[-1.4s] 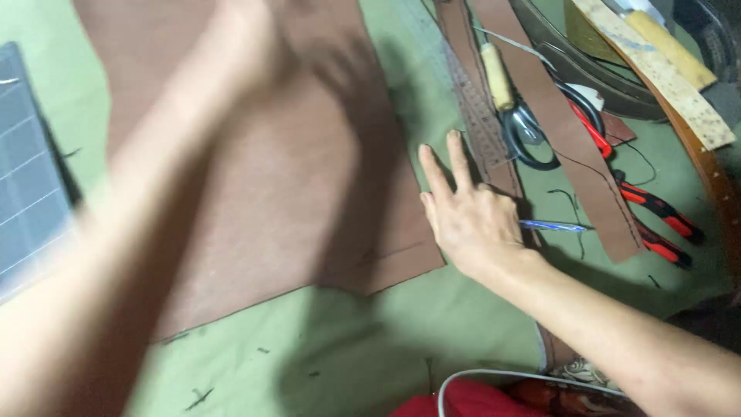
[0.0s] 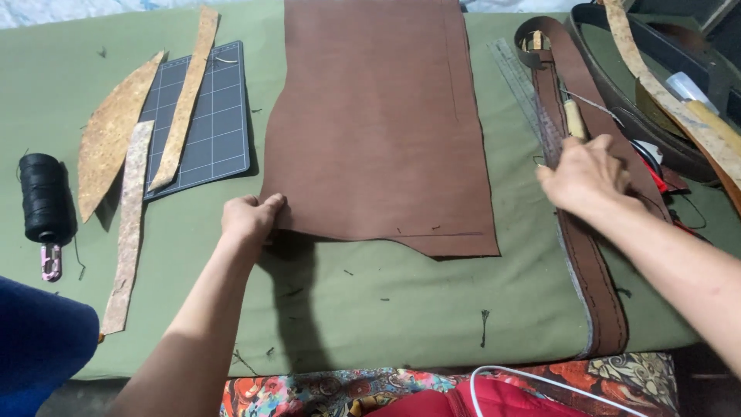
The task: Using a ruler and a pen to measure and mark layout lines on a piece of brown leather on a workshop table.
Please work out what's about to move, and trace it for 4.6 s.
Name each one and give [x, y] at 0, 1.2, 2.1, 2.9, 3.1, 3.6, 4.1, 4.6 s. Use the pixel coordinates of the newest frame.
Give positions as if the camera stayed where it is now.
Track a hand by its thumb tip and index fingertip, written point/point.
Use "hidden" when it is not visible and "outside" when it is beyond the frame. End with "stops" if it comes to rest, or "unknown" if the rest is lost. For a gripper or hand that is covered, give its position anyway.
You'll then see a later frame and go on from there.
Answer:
large brown leather sheet: [376, 122] [374, 140] stops
clear plastic ruler: [529, 102] [474, 152] [475, 159] [473, 161] [473, 161] [474, 161] [473, 160] [483, 166]
blue and white pen: hidden [544, 314] hidden hidden hidden hidden hidden [604, 290]
left hand: [282, 196]/[271, 212] [441, 220]/[435, 200] [471, 227]/[456, 187] [472, 228]/[463, 185] [473, 228]/[463, 185] [475, 228]/[464, 186] [473, 229]/[463, 185] [474, 228]/[471, 184]
right hand: [539, 172]/[565, 153] [479, 222]/[499, 221] [475, 234]/[498, 210] [475, 237]/[497, 212] [475, 236]/[497, 211] [477, 238]/[499, 209] [477, 238]/[499, 209] [537, 234]/[503, 203]

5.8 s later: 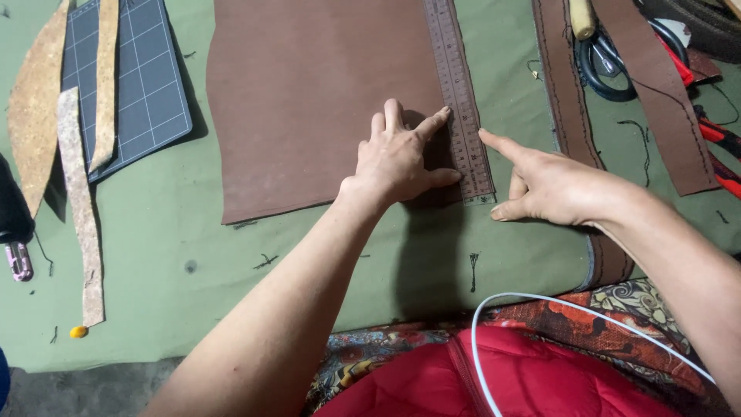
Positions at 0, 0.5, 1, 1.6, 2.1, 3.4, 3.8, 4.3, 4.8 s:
right hand: [495, 218]/[481, 131] [480, 208]/[478, 132] [480, 207]/[477, 132] [492, 202]/[484, 137] [492, 201]/[486, 135] [489, 206]/[483, 137] [488, 205]/[483, 139] [488, 203]/[483, 135] [493, 199]/[485, 138]

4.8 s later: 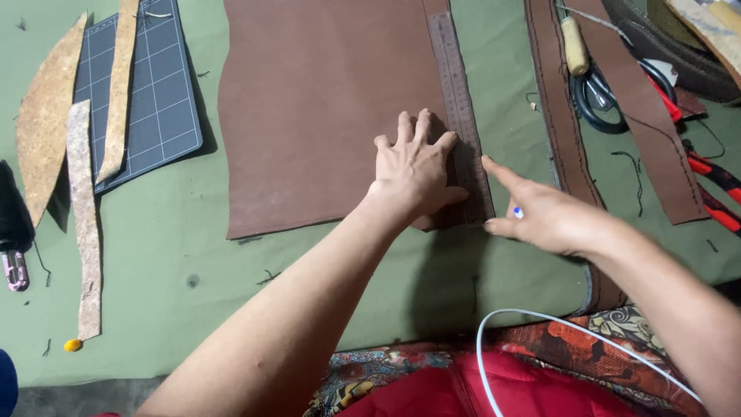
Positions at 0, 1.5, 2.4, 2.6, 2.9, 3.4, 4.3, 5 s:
blue and white pen: [520, 214] [522, 254] [511, 262] [512, 262] [502, 269] hidden hidden hidden
right hand: [496, 222]/[488, 163] [492, 248]/[494, 209] [485, 252]/[490, 211] [486, 251]/[497, 211] [476, 261]/[486, 211] [475, 257]/[492, 209] [464, 234]/[491, 180] [461, 222]/[487, 171]

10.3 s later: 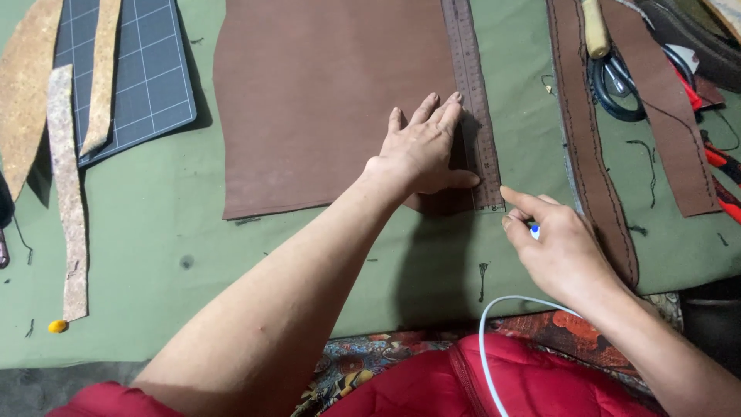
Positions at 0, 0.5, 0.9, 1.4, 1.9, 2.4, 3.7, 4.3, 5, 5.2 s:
blue and white pen: [536, 233] [589, 262] [586, 272] [590, 295] [589, 278] [630, 136] [493, 109] [488, 106] [487, 109] [501, 105]
right hand: [509, 219]/[503, 192] [523, 202]/[507, 192] [518, 209]/[504, 199] [506, 219]/[502, 202] [517, 213]/[505, 202] [589, 73]/[591, 58] [480, 118]/[482, 80] [481, 118]/[482, 79] [480, 118]/[481, 81] [492, 112]/[480, 79]

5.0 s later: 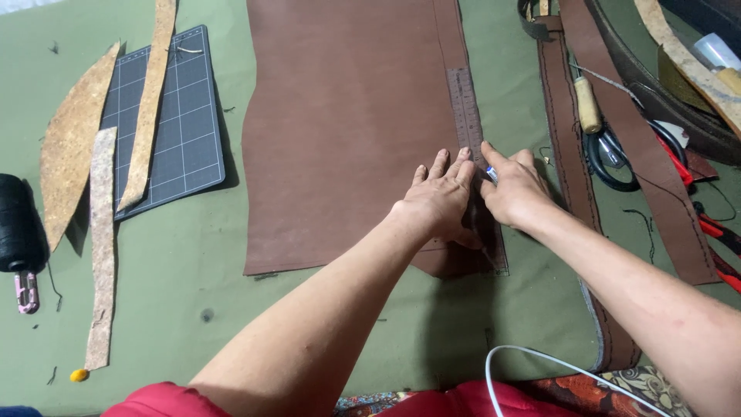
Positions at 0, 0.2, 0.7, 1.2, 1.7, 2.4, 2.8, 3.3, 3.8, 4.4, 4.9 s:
blue and white pen: [492, 175] [505, 172] [566, 249] [552, 254] [590, 286] [518, 64] [476, 38] [459, 45] [457, 52] [457, 63] [459, 77]
right hand: [486, 184]/[486, 149] [496, 179]/[485, 148] [541, 245]/[520, 224] [525, 256]/[509, 243] [545, 239]/[528, 245] [537, 63]/[520, 56] [485, 27]/[477, 32] [459, 34]/[461, 47] [453, 41]/[461, 45] [451, 53]/[463, 62] [454, 62]/[465, 77]

